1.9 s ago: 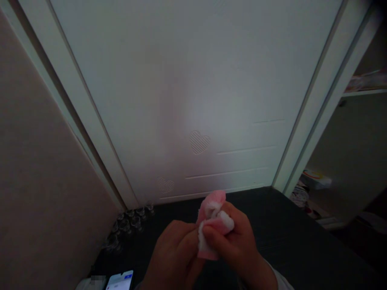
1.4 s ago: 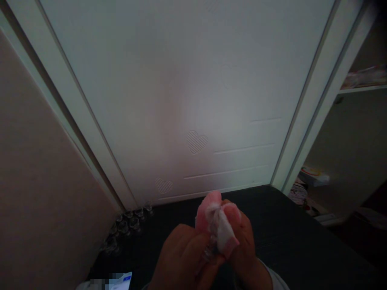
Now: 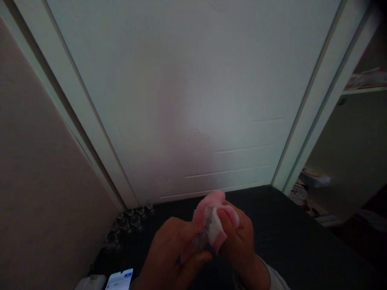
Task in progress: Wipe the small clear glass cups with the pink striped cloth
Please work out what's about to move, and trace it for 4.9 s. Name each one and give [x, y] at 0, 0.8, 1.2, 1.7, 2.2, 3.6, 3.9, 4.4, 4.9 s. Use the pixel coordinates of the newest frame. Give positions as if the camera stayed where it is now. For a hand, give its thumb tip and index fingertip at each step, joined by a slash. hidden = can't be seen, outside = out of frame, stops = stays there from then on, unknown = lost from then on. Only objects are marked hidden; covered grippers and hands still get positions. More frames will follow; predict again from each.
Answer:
pink and white striped cloth: [214, 216] [194, 233] [187, 239] [188, 238] [195, 234] [199, 231] [197, 232] stops
small clear stemmed glass: [203, 236] [176, 236] [171, 231] [174, 230] [180, 226] [184, 222] [183, 222] [180, 223] [178, 223]
left hand: [208, 254]/[206, 231] [164, 252]/[167, 220] [158, 249]/[163, 229] [165, 241]/[168, 232] [171, 235]/[169, 218] [175, 231]/[175, 212] [173, 229]/[174, 210] [169, 224]/[171, 205] [168, 223]/[170, 205]
right hand: [218, 208]/[204, 232] [185, 242]/[188, 252] [185, 236]/[177, 245] [186, 236]/[184, 239] [191, 229]/[184, 236] [191, 226]/[197, 233] [190, 224]/[191, 234] [188, 231]/[188, 239] [188, 232]/[197, 242]

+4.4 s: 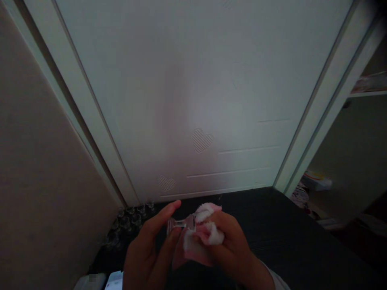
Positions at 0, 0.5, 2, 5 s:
pink and white striped cloth: [201, 235] [201, 234] [213, 216] [223, 236]
small clear stemmed glass: [184, 223] [183, 223] [197, 221] [204, 235]
left hand: [174, 225]/[175, 205] [173, 223]/[174, 205] [189, 234]/[187, 212] unknown
right hand: [193, 232]/[192, 240] [193, 233]/[201, 243] [196, 232]/[199, 217] [227, 223]/[212, 236]

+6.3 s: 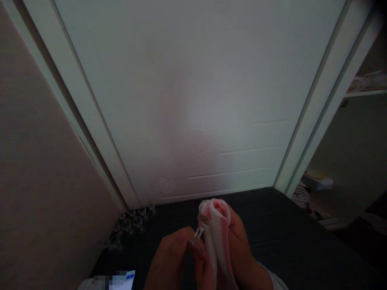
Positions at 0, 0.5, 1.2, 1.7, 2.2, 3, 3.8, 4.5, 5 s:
pink and white striped cloth: [218, 238] [220, 222] [230, 233] [229, 230] [224, 225] [228, 239] [226, 236] [200, 213] [214, 232]
small clear stemmed glass: [201, 228] [201, 223] [213, 233] hidden hidden [209, 230] [185, 219] [187, 222] [196, 229]
left hand: [186, 227]/[201, 268] [198, 224]/[203, 224] [210, 242]/[216, 247] [220, 249]/[227, 242] [216, 240]/[221, 244] [201, 230]/[209, 230] [177, 223]/[178, 224] [185, 225]/[188, 223] [193, 231]/[196, 235]
right hand: [208, 208]/[204, 226] [227, 206]/[205, 211] [230, 232]/[214, 220] [226, 220]/[219, 227] [210, 219]/[215, 223] [216, 225]/[206, 225] [227, 203]/[212, 207] [202, 217]/[194, 201] [201, 233]/[203, 233]

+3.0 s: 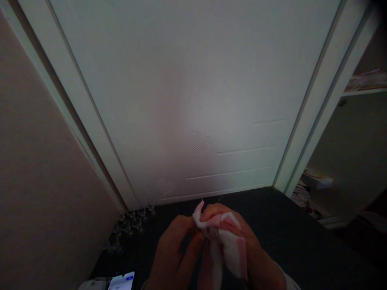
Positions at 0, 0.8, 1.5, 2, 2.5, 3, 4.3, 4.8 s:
pink and white striped cloth: [225, 240] [223, 237] [197, 214] [212, 233] [221, 233] [203, 227] [198, 246] [195, 242]
small clear stemmed glass: [207, 231] [183, 220] [185, 223] [193, 230] [203, 238] [189, 221] [180, 230] [176, 226]
left hand: [199, 231]/[207, 231] [175, 224]/[176, 225] [183, 226]/[186, 224] [191, 232]/[194, 236] [193, 240]/[197, 244] [177, 224]/[173, 210] [177, 225]/[181, 226] [170, 220]/[169, 209]
right hand: [213, 226]/[203, 226] [224, 204]/[210, 208] [199, 217]/[192, 202] [198, 235]/[201, 234] [205, 246]/[205, 239] [194, 224]/[185, 226] [192, 235]/[197, 238] [192, 226]/[194, 235]

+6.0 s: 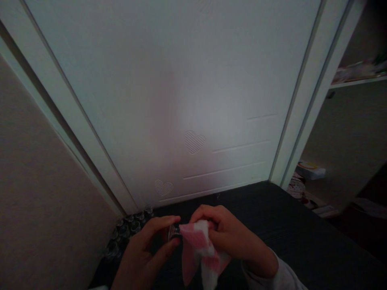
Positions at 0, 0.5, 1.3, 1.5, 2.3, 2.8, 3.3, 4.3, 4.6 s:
pink and white striped cloth: [201, 250] [194, 245] [200, 246] [204, 248] [196, 251] [200, 249] [206, 249] stops
small clear stemmed glass: [177, 230] [175, 225] [178, 222] [179, 226] [171, 234] [175, 235] [180, 236] [176, 228] [178, 229]
left hand: [174, 236]/[176, 222] [173, 216]/[173, 239] [172, 218]/[179, 216] [172, 224]/[181, 217] [164, 216]/[171, 232] [170, 226]/[176, 231] [174, 237]/[174, 231] [171, 213]/[166, 245] [176, 217]/[171, 244]
right hand: [201, 235]/[190, 235] [196, 230]/[182, 230] [199, 229]/[189, 228] [198, 231]/[193, 228] [192, 237]/[180, 233] [192, 230]/[187, 232] [190, 236]/[194, 231] [194, 231]/[190, 227] [198, 234]/[192, 228]

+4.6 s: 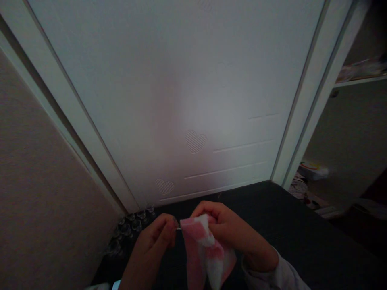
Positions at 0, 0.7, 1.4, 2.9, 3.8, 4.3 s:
pink and white striped cloth: [204, 248] [208, 244] [206, 239] stops
left hand: [177, 216]/[172, 242] [179, 233]/[181, 220] [170, 222]/[171, 204] [179, 231]/[182, 217] [175, 217]/[184, 220] [178, 224]/[183, 217]
right hand: [199, 233]/[193, 227] [197, 228]/[201, 224] [196, 225]/[199, 220] [194, 225]/[197, 226] [192, 223]/[195, 223] [193, 221]/[196, 221]

